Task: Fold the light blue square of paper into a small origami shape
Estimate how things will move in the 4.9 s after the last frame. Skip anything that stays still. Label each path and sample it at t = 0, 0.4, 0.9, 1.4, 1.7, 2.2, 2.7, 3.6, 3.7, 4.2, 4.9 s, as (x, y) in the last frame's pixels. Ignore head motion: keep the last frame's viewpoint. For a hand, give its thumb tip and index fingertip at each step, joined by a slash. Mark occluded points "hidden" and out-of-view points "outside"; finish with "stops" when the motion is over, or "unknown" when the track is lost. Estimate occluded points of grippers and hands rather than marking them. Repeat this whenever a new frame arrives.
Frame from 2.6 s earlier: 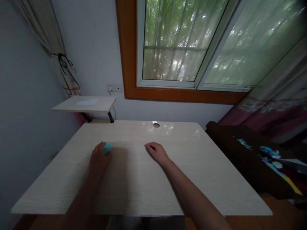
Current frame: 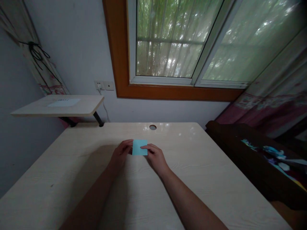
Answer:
left hand: (130, 147)/(133, 142) (132, 151)/(134, 149) (133, 149)/(135, 147) (135, 149)/(135, 150) (132, 146)/(133, 148) (131, 145)/(132, 148) (131, 145)/(132, 149) (134, 150)/(134, 146) (135, 150)/(134, 147) (136, 153)/(135, 150) (137, 153)/(137, 145)
right hand: (147, 152)/(141, 148) (147, 149)/(143, 146) (147, 147)/(146, 143) (149, 145)/(153, 142) (148, 145)/(152, 141) (150, 144)/(151, 140) (147, 148)/(143, 146) (146, 147)/(144, 146) (145, 148)/(144, 146) (144, 149)/(143, 149) (142, 150)/(143, 143)

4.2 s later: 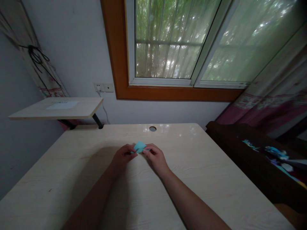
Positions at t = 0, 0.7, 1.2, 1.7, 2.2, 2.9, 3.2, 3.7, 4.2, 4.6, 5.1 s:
light blue square of paper: (140, 147) (140, 151) (139, 156) (137, 149) (137, 150) (139, 152) (140, 153) (140, 154) (138, 151) (136, 148) (136, 152)
left hand: (136, 155)/(135, 153) (137, 156)/(136, 147) (138, 156)/(135, 157) (132, 148)/(129, 149) (135, 150)/(133, 143) (136, 154)/(136, 145) (138, 156)/(139, 148) (137, 153)/(138, 152) (133, 149)/(133, 146) (131, 147)/(130, 144) (132, 148)/(130, 143)
right hand: (144, 151)/(143, 151) (142, 153)/(143, 145) (142, 153)/(143, 145) (144, 151)/(144, 142) (142, 153)/(142, 149) (142, 153)/(146, 140) (143, 152)/(147, 139) (143, 152)/(146, 140) (142, 152)/(144, 141) (141, 155)/(139, 152) (141, 155)/(138, 149)

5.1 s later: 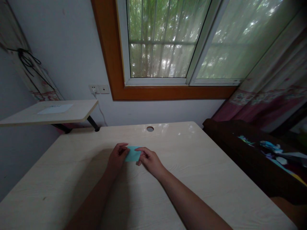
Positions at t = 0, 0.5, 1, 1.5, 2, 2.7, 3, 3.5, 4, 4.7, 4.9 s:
light blue square of paper: (133, 154) (135, 146) (137, 148) (137, 151) (136, 154) (135, 152) (136, 152) (137, 153) (138, 155) (138, 153) (138, 152)
left hand: (129, 150)/(127, 145) (126, 149)/(130, 148) (132, 153)/(132, 155) (134, 155)/(131, 154) (135, 156)/(133, 153) (134, 154)/(131, 158) (135, 156)/(133, 160) (135, 156)/(133, 154) (133, 154)/(133, 157) (138, 159)/(136, 160) (136, 157)/(136, 160)
right hand: (139, 156)/(135, 151) (142, 150)/(140, 149) (141, 151)/(140, 154) (140, 153)/(140, 155) (140, 153)/(141, 153) (137, 157)/(140, 145) stops

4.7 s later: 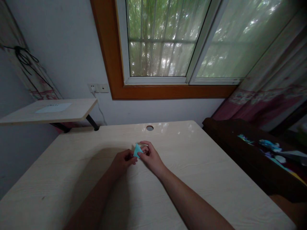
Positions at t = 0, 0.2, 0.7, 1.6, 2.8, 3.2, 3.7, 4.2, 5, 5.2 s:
light blue square of paper: (137, 151) (138, 151) (138, 152) (136, 158) stops
left hand: (137, 158)/(135, 159) (136, 156)/(135, 159) (134, 154)/(134, 159) (134, 156)/(134, 157) (135, 158)/(136, 153) (135, 157)/(135, 151) (134, 156)/(135, 153) (133, 155)/(133, 149) (134, 155)/(134, 153) (133, 154)/(134, 152)
right hand: (139, 154)/(140, 143) (138, 154)/(140, 144) (137, 158)/(138, 143) (137, 155)/(138, 155) (139, 153)/(140, 153) (139, 153)/(140, 153) (139, 153)/(140, 153) (138, 154)/(141, 145) (139, 154)/(142, 145) (141, 151)/(145, 143)

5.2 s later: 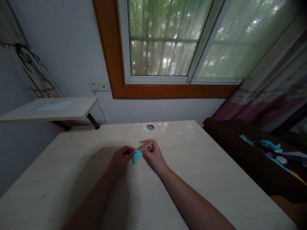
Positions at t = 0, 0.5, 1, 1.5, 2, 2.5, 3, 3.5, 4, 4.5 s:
right hand: (142, 150)/(146, 142) (140, 152)/(143, 142) (140, 152)/(143, 142) (140, 152)/(143, 142) (140, 152)/(143, 142) (140, 152)/(143, 143) (140, 152)/(143, 143) (140, 152)/(142, 143) (148, 144)/(152, 139) (146, 145)/(151, 138)

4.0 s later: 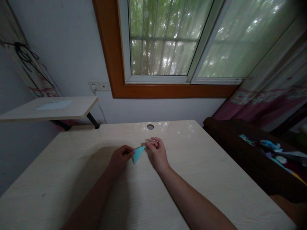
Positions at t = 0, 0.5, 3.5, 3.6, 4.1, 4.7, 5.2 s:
light blue square of paper: (138, 154) (137, 153) (139, 153) (139, 153) (138, 152) (139, 154) (135, 164)

